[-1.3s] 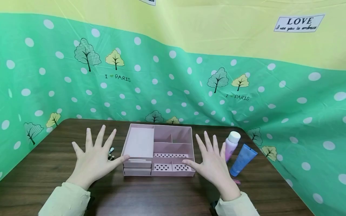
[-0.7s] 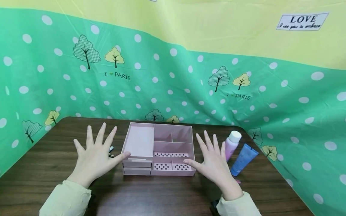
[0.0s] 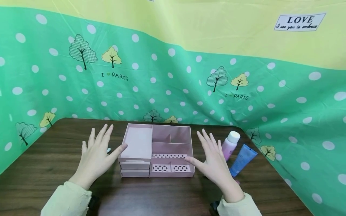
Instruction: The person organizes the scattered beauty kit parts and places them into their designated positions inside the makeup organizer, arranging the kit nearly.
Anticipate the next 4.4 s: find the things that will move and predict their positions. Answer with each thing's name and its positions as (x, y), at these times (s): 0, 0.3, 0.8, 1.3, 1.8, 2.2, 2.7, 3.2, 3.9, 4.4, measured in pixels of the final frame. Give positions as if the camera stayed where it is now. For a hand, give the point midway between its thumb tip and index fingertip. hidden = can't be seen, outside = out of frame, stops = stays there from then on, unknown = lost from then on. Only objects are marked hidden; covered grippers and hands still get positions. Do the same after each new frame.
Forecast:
left hand: (123, 134) (126, 135) (128, 138) stops
right hand: (196, 144) (199, 142) (210, 136) (224, 133) (245, 129) (254, 130) (254, 135) (249, 140) (245, 143) (249, 147)

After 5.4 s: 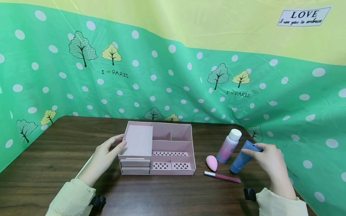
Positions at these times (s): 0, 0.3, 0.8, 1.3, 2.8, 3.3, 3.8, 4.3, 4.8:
blue cosmetic tube: (243, 157) (241, 155) (238, 152) (232, 147) (217, 143) (214, 143) (211, 141) (206, 139) (201, 137)
right hand: (256, 154) (255, 152) (251, 149) (243, 143) (228, 138) (224, 138) (223, 137) (220, 136) (217, 135)

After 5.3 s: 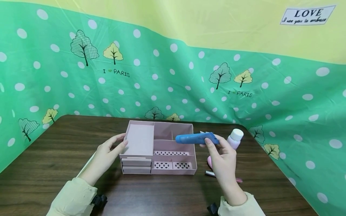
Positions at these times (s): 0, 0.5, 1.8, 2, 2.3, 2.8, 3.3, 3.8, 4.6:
blue cosmetic tube: (196, 139) (192, 138) (180, 128) (178, 127) (176, 128) (171, 131) (170, 134) (168, 136) (166, 135)
right hand: (211, 137) (207, 138) (195, 125) (193, 124) (189, 123) (181, 126) (180, 129) stops

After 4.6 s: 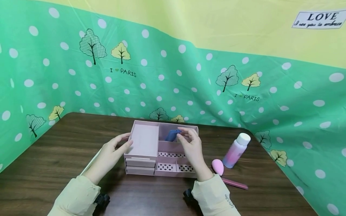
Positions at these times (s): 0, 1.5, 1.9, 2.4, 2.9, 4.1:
right hand: (183, 132) (179, 133) (184, 132) (189, 130) (208, 124) (244, 127)

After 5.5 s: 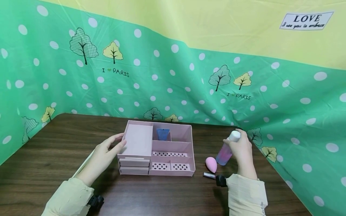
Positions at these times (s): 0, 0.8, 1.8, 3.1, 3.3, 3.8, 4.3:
pink spray bottle with white cap: (228, 149) (229, 149) (225, 142) (216, 137) (212, 137) (211, 137) (209, 138)
right hand: (239, 136) (237, 139) (233, 131) (224, 125) (221, 125) (219, 125) (216, 126)

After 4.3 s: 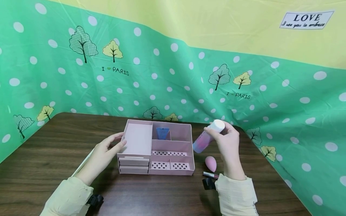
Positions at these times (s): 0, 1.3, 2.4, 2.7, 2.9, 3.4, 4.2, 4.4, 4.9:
pink spray bottle with white cap: (207, 137) (208, 135) (198, 131) (195, 131) (193, 131) (191, 132) stops
right hand: (215, 125) (217, 123) (208, 122) (205, 123) (203, 123) (199, 126) (197, 127) stops

